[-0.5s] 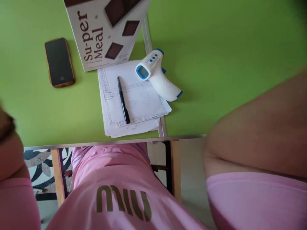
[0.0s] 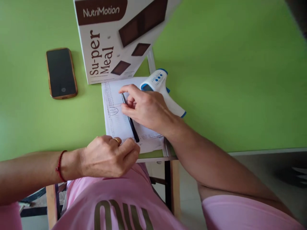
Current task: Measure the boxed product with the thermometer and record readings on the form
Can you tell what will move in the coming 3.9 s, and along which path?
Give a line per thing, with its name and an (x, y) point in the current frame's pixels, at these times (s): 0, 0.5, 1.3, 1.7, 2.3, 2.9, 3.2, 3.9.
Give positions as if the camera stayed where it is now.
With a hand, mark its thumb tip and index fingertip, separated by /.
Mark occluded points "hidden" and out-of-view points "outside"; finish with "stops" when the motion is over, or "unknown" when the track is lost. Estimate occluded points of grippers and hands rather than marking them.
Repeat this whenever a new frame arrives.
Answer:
black pen: (130, 119) (199, 88) (166, 97) (161, 109) (157, 111) stops
left hand: (130, 149)/(134, 148) (120, 137)/(123, 128) (120, 134)/(115, 125) (116, 133)/(115, 124) (116, 134)/(116, 124) (115, 135)/(116, 123) (116, 134)/(116, 123) (118, 133)/(115, 124)
right hand: (121, 102)/(118, 98) (146, 89)/(135, 96) (120, 108)/(122, 109) (119, 110)/(123, 112) (117, 109)/(120, 113) (116, 110)/(120, 114) (118, 109)/(121, 114) (120, 108)/(122, 114)

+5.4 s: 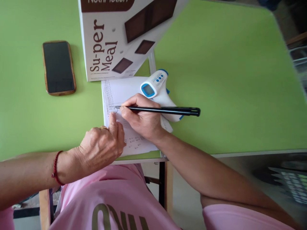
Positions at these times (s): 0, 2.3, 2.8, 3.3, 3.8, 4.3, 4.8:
black pen: (156, 110) (139, 141) stops
white and blue infrared thermometer: (160, 94) (153, 89) (178, 94) (144, 102) stops
white NutriMotion Super Meal box: (128, 26) hidden (115, 8) (128, 23) (131, 21) (130, 21) (128, 27)
right hand: (121, 106)/(125, 111) (137, 99)/(150, 91) (146, 107)/(147, 100) (125, 110)/(127, 105) (123, 109)/(124, 108) (122, 111)/(125, 107) (121, 114)/(126, 109)

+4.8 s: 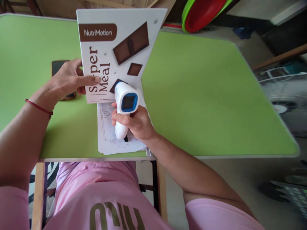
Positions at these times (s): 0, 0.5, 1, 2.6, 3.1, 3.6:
black pen: (125, 139) (125, 139) (125, 139) (147, 114) (139, 114) (136, 116)
white and blue infrared thermometer: (125, 107) (135, 104) (143, 94) (143, 104) stops
white NutriMotion Super Meal box: (116, 55) (113, 58) (105, 46) (118, 57) stops
left hand: (94, 82)/(86, 63) (97, 86)/(91, 75) (93, 79)/(87, 52) unknown
right hand: (111, 115)/(116, 113) (119, 108)/(122, 107) (129, 104)/(144, 103) (134, 100)/(120, 103) (110, 113)/(115, 116) (111, 113)/(114, 117)

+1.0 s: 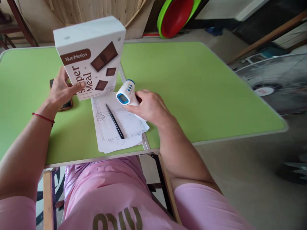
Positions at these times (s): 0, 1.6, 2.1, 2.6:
black pen: (115, 121) (132, 112) (128, 114) (126, 116)
white and blue infrared thermometer: (130, 96) (132, 105) stops
white NutriMotion Super Meal box: (92, 65) (104, 71) stops
right hand: (121, 107)/(134, 104) (121, 102)/(112, 106) (106, 116)/(111, 118) (106, 116)/(110, 120)

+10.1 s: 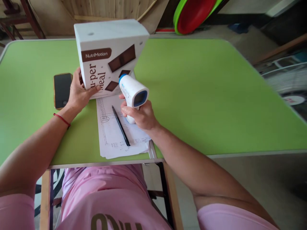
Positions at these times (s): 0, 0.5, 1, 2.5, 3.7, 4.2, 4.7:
black pen: (121, 126) (121, 126) (121, 126) (121, 126) (121, 126) (121, 126) (110, 118)
white and blue infrared thermometer: (132, 98) (134, 104) (125, 103) (123, 106) (141, 94) (140, 97) (135, 101)
white NutriMotion Super Meal box: (110, 63) (113, 63) (112, 66) (113, 64) (104, 59) (107, 59) (109, 59)
left hand: (102, 90)/(88, 72) (102, 88)/(95, 81) (103, 93)/(92, 83) (109, 91)/(102, 86) (99, 88)/(87, 68) (99, 85)/(89, 64) (157, 154)/(152, 147)
right hand: (119, 108)/(120, 102) (123, 115)/(122, 110) (114, 114)/(116, 111) (115, 115)/(114, 110) (132, 105)/(139, 99) (134, 106)/(143, 103) (108, 123)/(109, 120)

